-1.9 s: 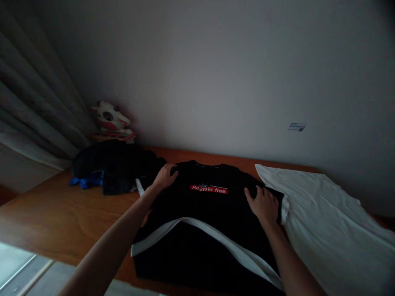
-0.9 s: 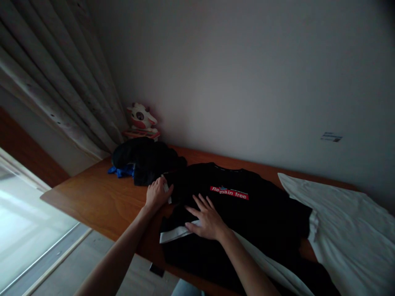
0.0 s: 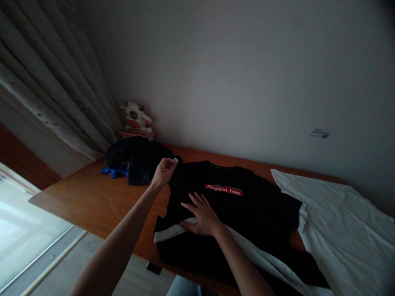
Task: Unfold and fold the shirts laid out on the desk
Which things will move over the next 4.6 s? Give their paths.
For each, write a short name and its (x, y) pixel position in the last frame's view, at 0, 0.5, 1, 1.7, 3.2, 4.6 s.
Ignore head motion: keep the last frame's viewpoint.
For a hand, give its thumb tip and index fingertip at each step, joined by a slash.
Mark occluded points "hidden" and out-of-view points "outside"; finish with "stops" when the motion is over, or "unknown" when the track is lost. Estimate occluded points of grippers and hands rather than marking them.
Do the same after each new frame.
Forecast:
left hand: (177, 163)/(175, 162) (192, 208)/(192, 191) (189, 204)/(193, 198) (198, 177)/(198, 170) (220, 194)/(214, 180) (232, 186)/(229, 186)
right hand: (181, 226)/(181, 205) (214, 189)/(215, 191) (218, 185)/(220, 187) (210, 189)/(212, 186) (292, 204)/(294, 210) (268, 217)/(263, 212)

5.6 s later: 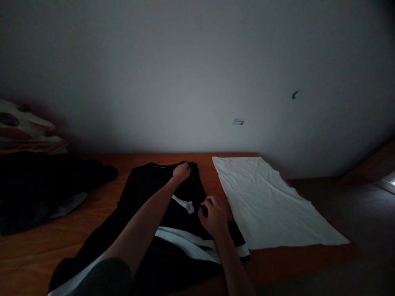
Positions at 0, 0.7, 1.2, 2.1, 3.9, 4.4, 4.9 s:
black T-shirt with white trim and red logo: (162, 224) (163, 225) (159, 227) (159, 227) (160, 230) (157, 211) (162, 202)
left hand: (190, 170)/(189, 170) (182, 202)/(188, 191) (140, 221)/(142, 201) (123, 229)/(131, 212) (49, 249)/(36, 264) (44, 205)/(63, 193) (84, 237)/(101, 224)
right hand: (204, 208)/(201, 207) (192, 212)/(193, 206) (175, 208)/(175, 198) (175, 207)/(175, 200) unknown

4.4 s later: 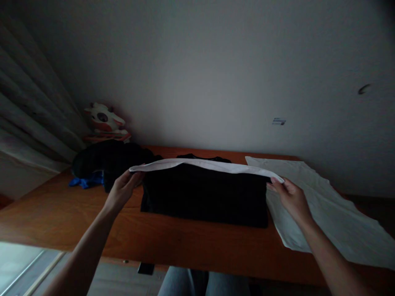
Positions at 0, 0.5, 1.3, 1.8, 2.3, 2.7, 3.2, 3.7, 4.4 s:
black T-shirt with white trim and red logo: (204, 192) (202, 188) (200, 217) (202, 203) (204, 204) (205, 203) (204, 204) (204, 205) (204, 212)
left hand: (141, 172)/(144, 168) (153, 201)/(160, 195) (155, 171)/(154, 178) (157, 156)/(157, 160) (152, 195)/(143, 199) (148, 216)/(145, 218) (139, 217)/(136, 219) (132, 223)/(129, 225) (175, 224)/(175, 206)
right hand: (272, 179)/(268, 178) (252, 208)/(250, 204) (254, 182)/(255, 183) (255, 170)/(254, 171) (260, 211)/(267, 223) (262, 231)/(261, 227) (267, 233)/(269, 230) (279, 239)/(281, 235) (235, 231)/(230, 218)

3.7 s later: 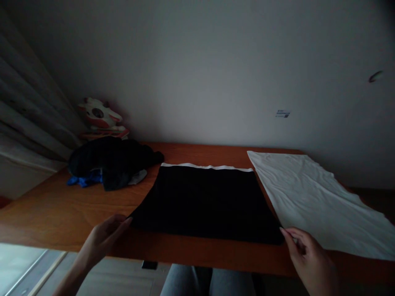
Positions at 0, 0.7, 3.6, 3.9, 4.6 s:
black T-shirt with white trim and red logo: (206, 202) (205, 209) (212, 206) (269, 202) (317, 198)
left hand: (131, 223)/(130, 225) (177, 223)/(176, 204) unknown
right hand: (284, 237)/(285, 232) (238, 229)/(233, 215) (263, 198)/(261, 195) (332, 204)/(327, 206) (303, 213)/(303, 208)

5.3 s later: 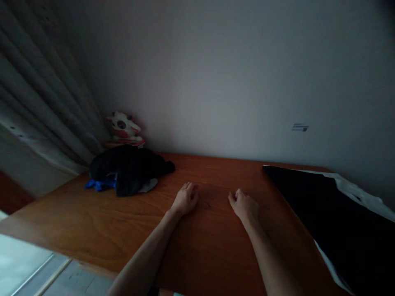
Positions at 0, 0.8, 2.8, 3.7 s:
plain dark shirt: (122, 160) (122, 160) (224, 196) (219, 193)
left hand: (195, 193)/(199, 188) (176, 182)/(171, 180) (203, 194)/(200, 180) (201, 194)/(204, 186)
right hand: (232, 193)/(235, 199) (230, 195)/(235, 196) (241, 187)/(235, 189) (220, 196)/(228, 183)

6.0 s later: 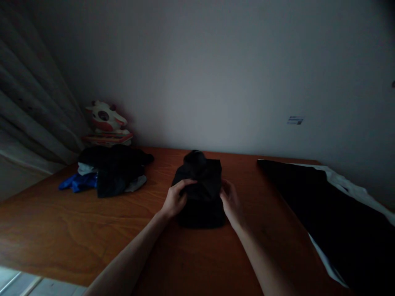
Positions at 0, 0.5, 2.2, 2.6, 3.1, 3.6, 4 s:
plain dark shirt: (199, 191) (195, 177) (210, 196) (201, 201) (203, 230) (220, 193) (210, 195)
right hand: (218, 186)/(220, 181) (236, 183)/(237, 179) (220, 193)/(226, 185) (227, 185)/(217, 190) (211, 200)/(214, 188) (252, 180)/(252, 184) (232, 185)/(237, 180)

